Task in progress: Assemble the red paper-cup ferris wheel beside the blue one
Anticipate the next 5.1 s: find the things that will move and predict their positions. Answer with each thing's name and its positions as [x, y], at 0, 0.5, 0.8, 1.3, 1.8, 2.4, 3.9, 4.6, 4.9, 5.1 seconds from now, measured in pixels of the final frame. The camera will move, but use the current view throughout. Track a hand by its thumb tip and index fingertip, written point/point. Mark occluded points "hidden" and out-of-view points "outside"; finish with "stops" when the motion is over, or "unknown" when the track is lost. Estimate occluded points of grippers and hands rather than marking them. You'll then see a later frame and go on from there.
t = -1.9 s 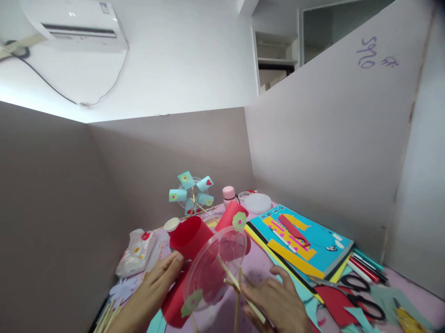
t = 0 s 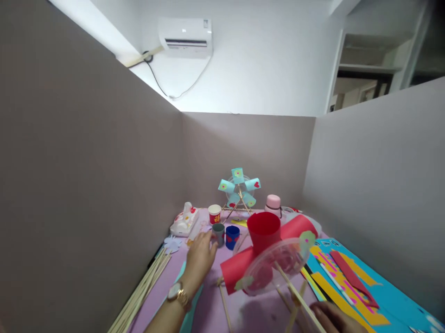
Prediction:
red paper-cup wheel: [278, 254] [279, 256] [279, 256] [265, 250] [250, 245] [245, 235] [252, 203] [255, 205] [255, 205] [250, 210]
wooden stick stand: [268, 301] [268, 301] [268, 301] [271, 331] [266, 326] [255, 308] [250, 253] [250, 254] [252, 256] [249, 261]
dark blue cup with red decoration: [232, 237] [228, 234] [189, 246] stops
grey-green cup: [218, 234] [210, 229] [198, 234] [174, 243] stops
left hand: [216, 243]/[216, 241] [225, 238]/[222, 234] [191, 245]/[187, 244] [209, 283]/[205, 297] [232, 309]/[229, 332] [226, 297]/[226, 315] [233, 243]/[228, 246] [235, 244]/[229, 248] [236, 246]/[229, 254] [233, 249]/[227, 260]

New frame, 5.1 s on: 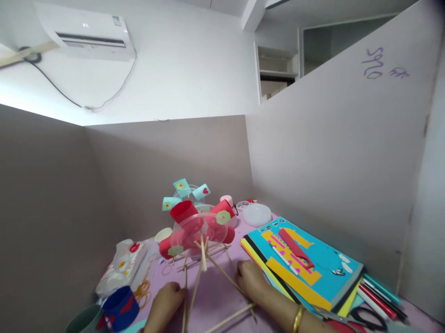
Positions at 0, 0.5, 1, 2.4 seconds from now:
red paper-cup wheel: [197, 229] [195, 238] [198, 243] [198, 243]
wooden stick stand: [210, 289] [210, 296] [214, 310] [214, 310]
left hand: [190, 284]/[183, 302] [181, 295]/[180, 309] outside [126, 299]/[122, 301]
right hand: [236, 274]/[239, 274] [236, 277]/[240, 277] [245, 256]/[249, 261] outside

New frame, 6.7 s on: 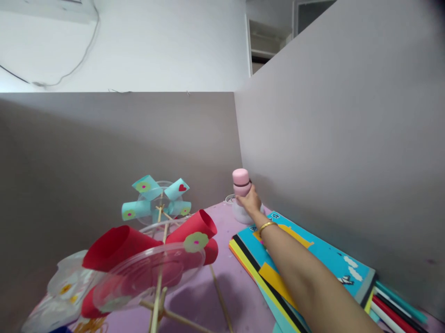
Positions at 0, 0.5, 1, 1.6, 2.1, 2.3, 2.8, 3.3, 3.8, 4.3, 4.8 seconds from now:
red paper-cup wheel: [153, 264] [153, 264] [153, 264] [155, 237] [196, 210] [211, 192] [214, 176] [212, 179] [213, 184] [210, 187] [211, 188]
wooden stick stand: [188, 313] [188, 313] [190, 328] [185, 310] [217, 283] [226, 259] [225, 227] [221, 222] [221, 222] [218, 225] [217, 226]
pink bottle: [242, 188] [250, 192] stops
right hand: [241, 192]/[247, 187] [249, 199]/[253, 192] [224, 311]/[229, 303] [222, 298]/[228, 297] [249, 274]/[257, 278] [256, 256]/[262, 260] [243, 223]/[246, 222] [237, 220]/[239, 219] unknown

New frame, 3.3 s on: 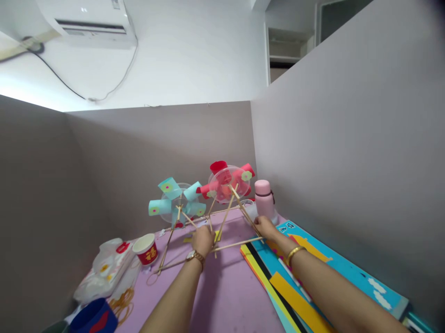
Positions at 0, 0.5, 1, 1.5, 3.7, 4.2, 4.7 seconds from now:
red paper-cup wheel: [227, 182] [227, 188] stops
left hand: [215, 234]/[210, 234] [216, 235]/[212, 234] [217, 238]/[213, 238] [219, 228]/[218, 230] unknown

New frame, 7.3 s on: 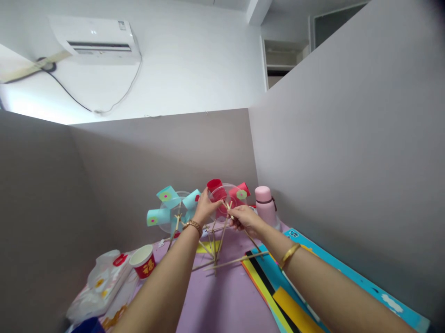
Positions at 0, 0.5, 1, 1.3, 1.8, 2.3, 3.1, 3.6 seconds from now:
red paper-cup wheel: [227, 199] [227, 199] [226, 197] [223, 191] [203, 167] [199, 296] outside outside
right hand: [225, 210]/[224, 216] [224, 211]/[224, 217] [223, 211]/[222, 215] [223, 204]/[223, 211] [236, 184]/[236, 194] [307, 314]/outside outside outside

